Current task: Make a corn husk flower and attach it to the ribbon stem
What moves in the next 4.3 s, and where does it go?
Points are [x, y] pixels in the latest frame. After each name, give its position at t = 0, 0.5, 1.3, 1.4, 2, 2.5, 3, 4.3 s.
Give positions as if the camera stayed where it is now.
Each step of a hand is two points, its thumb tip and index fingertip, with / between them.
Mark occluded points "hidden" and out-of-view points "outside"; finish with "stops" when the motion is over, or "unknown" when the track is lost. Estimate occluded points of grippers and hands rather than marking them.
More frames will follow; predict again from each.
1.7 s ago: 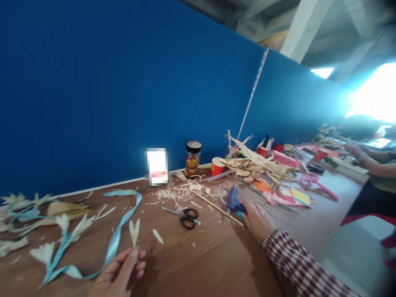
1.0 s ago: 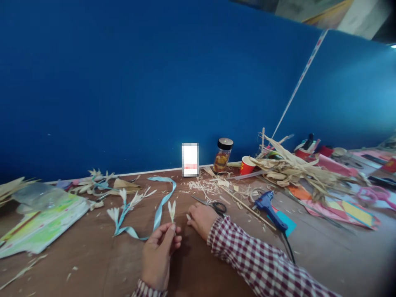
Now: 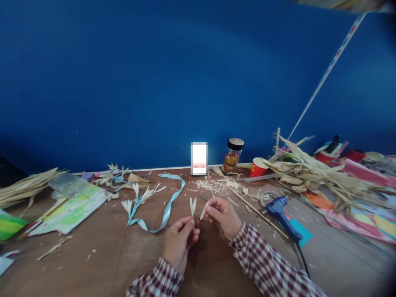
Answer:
small corn husk flower on a short stem: [192, 209] [200, 214] [200, 214] [200, 214] [201, 215] [201, 214] stops
left hand: [194, 221]/[194, 219] [201, 225]/[200, 221] stops
right hand: [206, 207]/[208, 207] [206, 208]/[207, 209] [205, 210]/[207, 210] [205, 210]/[207, 210] [205, 210]/[207, 210] [204, 210]/[207, 211] [204, 211]/[205, 209] [197, 219]/[200, 222]

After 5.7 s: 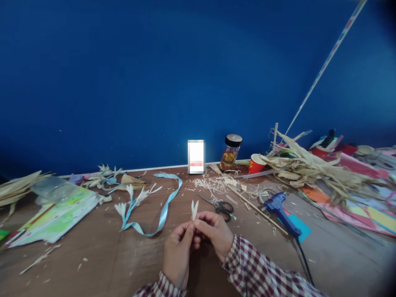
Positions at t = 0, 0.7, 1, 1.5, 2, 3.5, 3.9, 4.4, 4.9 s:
small corn husk flower on a short stem: [194, 212] [197, 213] [199, 213] [185, 211] [164, 211] [184, 217] [189, 219] stops
pale corn husk petal: [157, 190] [157, 190] [157, 190] [157, 190] [152, 190] [187, 218] stops
left hand: [197, 224]/[199, 223] [197, 225]/[198, 226] [199, 225]/[200, 227] [188, 224]/[188, 223] [167, 223]/[170, 221] [187, 228]/[187, 223] [190, 229]/[191, 225] [189, 229]/[192, 227] [189, 229]/[193, 229]
right hand: [194, 222]/[195, 220] [199, 216]/[202, 203] [198, 218]/[201, 205] [206, 200]/[204, 197] [162, 187]/[160, 188] [190, 218]/[192, 208] [191, 219]/[192, 212] stops

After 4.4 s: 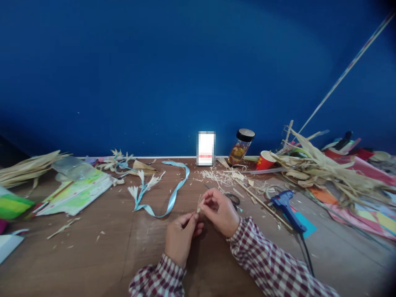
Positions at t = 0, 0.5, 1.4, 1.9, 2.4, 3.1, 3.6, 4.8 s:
right hand: [202, 206]/[203, 200] [202, 207]/[203, 201] [198, 211]/[199, 213] [198, 210]/[200, 213] [198, 211]/[200, 214] [200, 211]/[202, 214] [201, 214]/[203, 216] [200, 211]/[202, 213]

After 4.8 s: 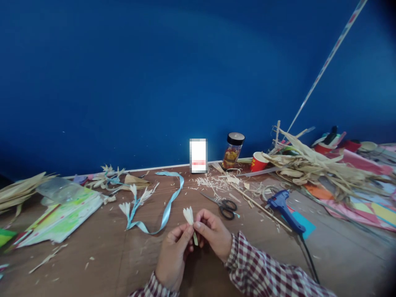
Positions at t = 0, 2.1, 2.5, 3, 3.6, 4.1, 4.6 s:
small corn husk flower on a short stem: [190, 220] [191, 219] [191, 220] [185, 215] [188, 215] [185, 215] [182, 214]
right hand: [194, 223]/[197, 225] [193, 233]/[188, 216] [193, 234]/[190, 217] [193, 227]/[191, 231] [195, 223]/[193, 232] [194, 224]/[192, 233] [192, 227]/[190, 233]

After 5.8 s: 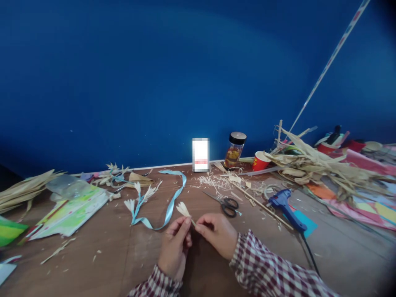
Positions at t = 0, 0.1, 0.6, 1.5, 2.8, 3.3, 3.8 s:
small corn husk flower on a short stem: [184, 212] [184, 212] [184, 211] [202, 218] hidden hidden [204, 216]
left hand: [192, 220]/[191, 219] [191, 219]/[190, 219] [190, 219]/[189, 219] [204, 228]/[206, 227] unknown
right hand: [197, 226]/[195, 231] [196, 231]/[196, 236] [254, 289]/outside [205, 217]/[202, 204] unknown

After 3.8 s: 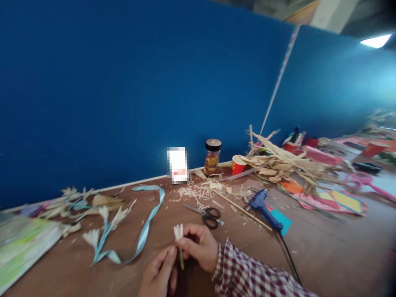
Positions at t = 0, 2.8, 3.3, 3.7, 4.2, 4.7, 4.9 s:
small corn husk flower on a short stem: [179, 238] [179, 246] [179, 246] [174, 247] [174, 240] [179, 242] [178, 243]
right hand: [177, 241]/[176, 245] [183, 258]/[183, 253] [183, 257]/[180, 254] [182, 249]/[174, 246] [177, 244]/[175, 242] [177, 243]/[182, 248] [176, 243]/[181, 248]

